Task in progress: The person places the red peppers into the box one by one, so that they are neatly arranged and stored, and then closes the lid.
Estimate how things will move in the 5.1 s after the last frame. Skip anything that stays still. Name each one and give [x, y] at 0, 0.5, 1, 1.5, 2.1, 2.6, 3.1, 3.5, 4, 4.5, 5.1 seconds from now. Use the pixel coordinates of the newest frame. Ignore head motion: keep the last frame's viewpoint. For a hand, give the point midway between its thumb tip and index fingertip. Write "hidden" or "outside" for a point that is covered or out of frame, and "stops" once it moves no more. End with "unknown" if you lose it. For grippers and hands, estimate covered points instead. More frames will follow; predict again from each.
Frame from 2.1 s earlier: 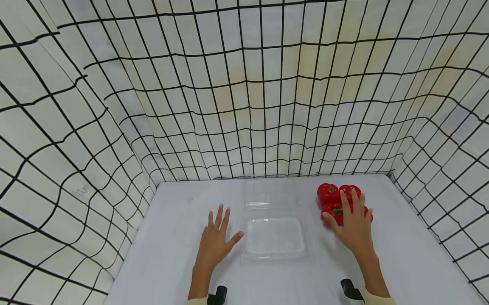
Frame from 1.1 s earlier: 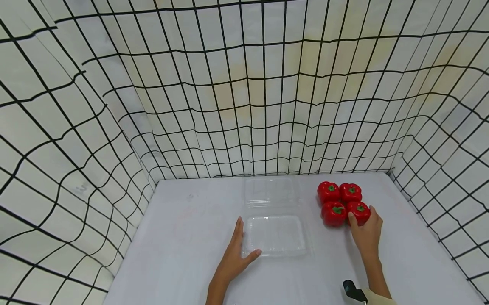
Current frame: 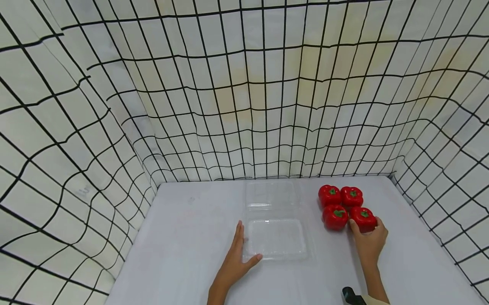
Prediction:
red bell pepper: [363, 219] [362, 219] [366, 220] [371, 212] [342, 201] [301, 209] [283, 217] [271, 224] [261, 222] stops
right hand: [353, 218] [352, 218] [355, 220] [359, 211] [329, 202] [292, 209] [274, 218] [259, 223] [251, 220] stops

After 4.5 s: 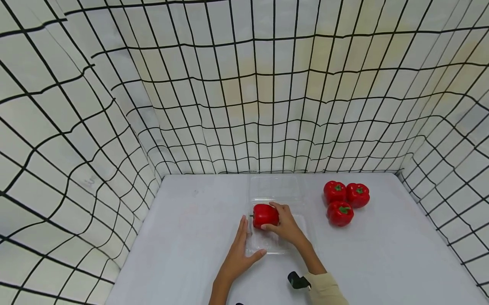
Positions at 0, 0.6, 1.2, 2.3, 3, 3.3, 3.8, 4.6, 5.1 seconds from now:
right hand: [256, 214] [258, 215] [258, 214] [258, 215] [267, 212] [286, 199] [333, 198] [332, 212] [333, 212]

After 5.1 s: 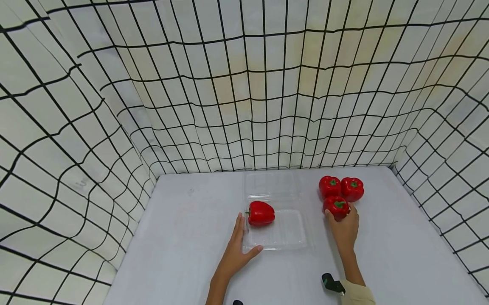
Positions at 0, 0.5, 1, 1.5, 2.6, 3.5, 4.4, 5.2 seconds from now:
red bell pepper: [336, 208] [339, 205] [336, 202] [339, 201] [318, 201] [295, 207] [290, 212] [290, 213]
right hand: [328, 208] [330, 206] [331, 203] [334, 200] [312, 197] [284, 206] [278, 212] [279, 212]

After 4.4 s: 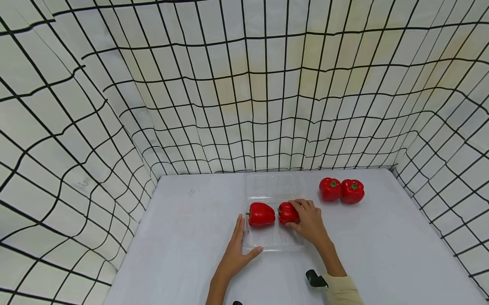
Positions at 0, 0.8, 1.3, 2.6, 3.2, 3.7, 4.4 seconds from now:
right hand: [278, 213] [279, 213] [279, 213] [339, 191] [348, 190] [347, 190] [355, 193]

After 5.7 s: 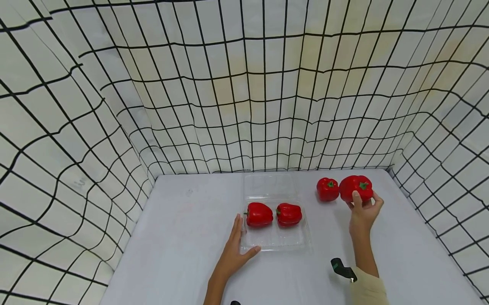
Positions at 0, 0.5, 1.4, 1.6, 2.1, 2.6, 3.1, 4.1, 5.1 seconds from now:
red bell pepper: [356, 190] [335, 196] [304, 206] [296, 208] [278, 222] [267, 231] [264, 234] stops
right hand: [351, 189] [331, 192] [298, 202] [293, 205] [269, 220] [257, 228] [257, 229] [253, 232] [256, 233]

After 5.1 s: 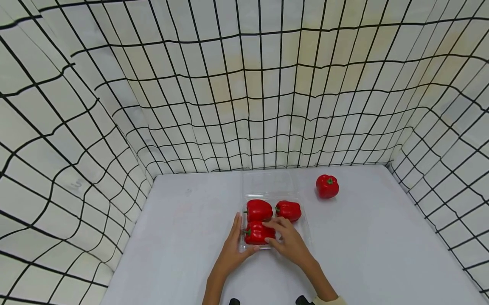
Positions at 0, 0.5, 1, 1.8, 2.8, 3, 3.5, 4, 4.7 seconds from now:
red bell pepper: [327, 186] [327, 186] [327, 186] [327, 186] [327, 186] [327, 186] [328, 185] [331, 190] [317, 198]
right hand: [255, 232] [254, 232] [255, 232] [294, 204] [320, 187] [319, 187] [320, 188] [322, 190] [310, 198]

